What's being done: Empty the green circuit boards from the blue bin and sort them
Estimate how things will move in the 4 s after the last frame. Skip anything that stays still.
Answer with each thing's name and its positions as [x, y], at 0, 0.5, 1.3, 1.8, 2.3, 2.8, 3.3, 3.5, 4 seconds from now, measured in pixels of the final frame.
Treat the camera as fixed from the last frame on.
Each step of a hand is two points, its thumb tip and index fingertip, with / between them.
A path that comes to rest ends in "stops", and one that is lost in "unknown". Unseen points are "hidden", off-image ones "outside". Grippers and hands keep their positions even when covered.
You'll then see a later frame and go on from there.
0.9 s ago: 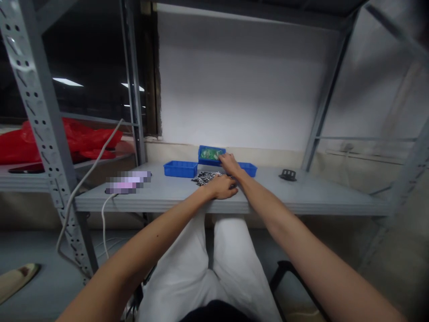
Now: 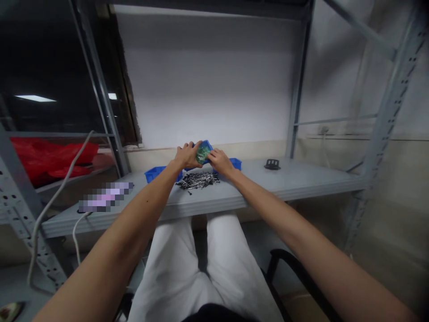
pile of green circuit boards: [202, 156] [205, 161] [205, 169] [205, 170] [207, 171] [207, 172] [207, 174] stops
left hand: [201, 165]/[202, 141] [201, 172]/[206, 146] [198, 171]/[206, 154] [201, 172]/[205, 155] [202, 172]/[207, 155] [202, 174]/[209, 157] [202, 176]/[205, 160] [203, 176]/[204, 162] [201, 178]/[204, 165]
right hand: [210, 161]/[206, 160] [209, 154]/[210, 146] [210, 159]/[208, 149] [210, 161]/[210, 149] [211, 162]/[210, 149] [211, 165]/[212, 150] stops

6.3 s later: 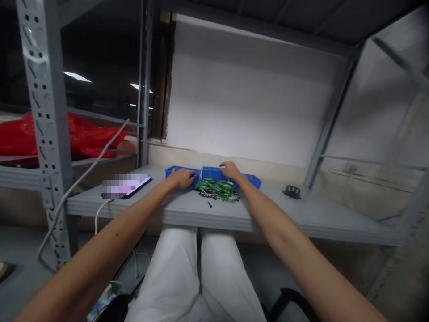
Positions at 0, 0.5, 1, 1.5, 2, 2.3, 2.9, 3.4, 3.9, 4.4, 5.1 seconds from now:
left hand: [195, 178]/[195, 177] [193, 177]/[196, 176] [194, 177]/[197, 176] [197, 176]/[198, 176] [194, 177]/[199, 175] [196, 178]/[200, 172] [207, 174]/[209, 174] [207, 174]/[208, 173] [209, 172]/[209, 171] [219, 188]/[219, 179] [222, 210]/[226, 183]
right hand: [220, 170]/[218, 167] [218, 171]/[215, 169] [217, 176]/[213, 173] [217, 176]/[212, 174] [216, 176]/[212, 174] [232, 170]/[229, 167] [241, 181]/[237, 179] [239, 180]/[235, 179] [236, 179]/[235, 174] [217, 183]/[213, 178] [222, 181]/[218, 179]

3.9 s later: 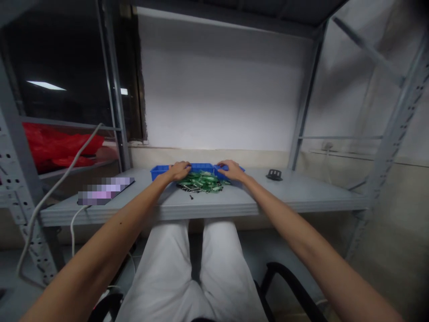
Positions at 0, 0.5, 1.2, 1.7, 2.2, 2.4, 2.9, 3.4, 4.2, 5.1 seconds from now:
left hand: [190, 167]/[192, 166] [200, 181]/[201, 173] [202, 200]/[206, 175] [198, 197]/[200, 176] [201, 192]/[200, 179] [201, 192]/[200, 179] [200, 193]/[199, 180] [198, 193]/[196, 176] [196, 194]/[193, 177] [195, 195]/[192, 178]
right hand: [218, 170]/[216, 166] [199, 177]/[194, 172] [202, 174]/[199, 173] [204, 173]/[201, 172] [220, 178]/[213, 174] [227, 183]/[218, 176] [227, 186]/[221, 182] [227, 186]/[222, 187] [226, 184]/[222, 185] [229, 177]/[225, 178]

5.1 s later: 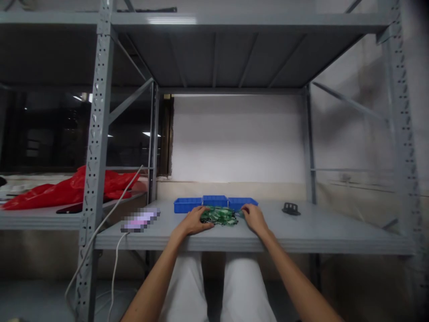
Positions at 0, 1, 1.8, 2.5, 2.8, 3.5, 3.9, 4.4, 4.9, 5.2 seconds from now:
bagged green circuit board: [239, 213] [241, 214] [223, 205] [217, 215] [217, 214] [216, 219] [228, 195] [217, 197] hidden hidden
left hand: [213, 227]/[211, 210] [213, 227]/[210, 211] [213, 219]/[210, 209] [213, 217]/[208, 222] [213, 217]/[208, 223] [209, 218]/[211, 217] stops
right hand: [244, 211]/[241, 211] [250, 213]/[245, 206] [229, 210]/[226, 204] [223, 221]/[222, 203] [222, 221]/[221, 210] [226, 219]/[222, 220] [235, 199]/[234, 197] [229, 200]/[226, 199] [221, 213]/[221, 212] [220, 219]/[221, 212]

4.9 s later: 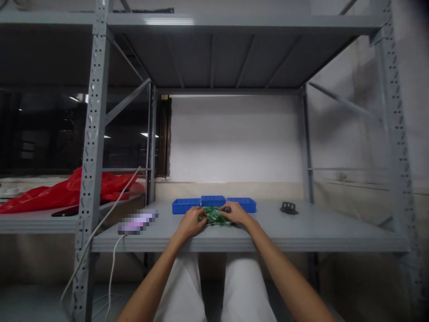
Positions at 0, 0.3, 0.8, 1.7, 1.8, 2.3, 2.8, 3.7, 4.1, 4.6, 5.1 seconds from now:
left hand: [206, 218]/[206, 219] [206, 219]/[206, 220] [206, 219]/[206, 219] [210, 214]/[206, 221] [209, 215]/[208, 218] [205, 212]/[210, 212] [203, 213]/[208, 211] [204, 218]/[206, 220] [204, 217]/[206, 220] [207, 210]/[207, 212] [210, 214]/[207, 218]
right hand: [219, 213]/[219, 212] [218, 219]/[219, 212] [225, 211]/[221, 211] [219, 213]/[219, 214] [220, 212]/[220, 212] [219, 212]/[218, 210] [219, 210]/[219, 207] [218, 219]/[217, 214] [222, 205]/[220, 207] [219, 206]/[219, 207] [219, 215]/[223, 203]

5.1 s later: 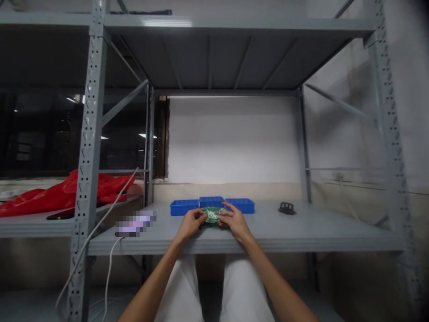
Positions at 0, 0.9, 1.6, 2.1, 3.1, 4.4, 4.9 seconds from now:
bagged green circuit board: [212, 215] [211, 217] [216, 191] hidden hidden hidden hidden
bagged green circuit board: hidden hidden hidden hidden [226, 211] [213, 219] [214, 217]
right hand: [217, 217]/[221, 204] [217, 218]/[217, 213] [218, 200]/[219, 197] [224, 216]/[222, 215] [230, 206]/[229, 210] [218, 219]/[220, 221] [221, 216]/[222, 209]

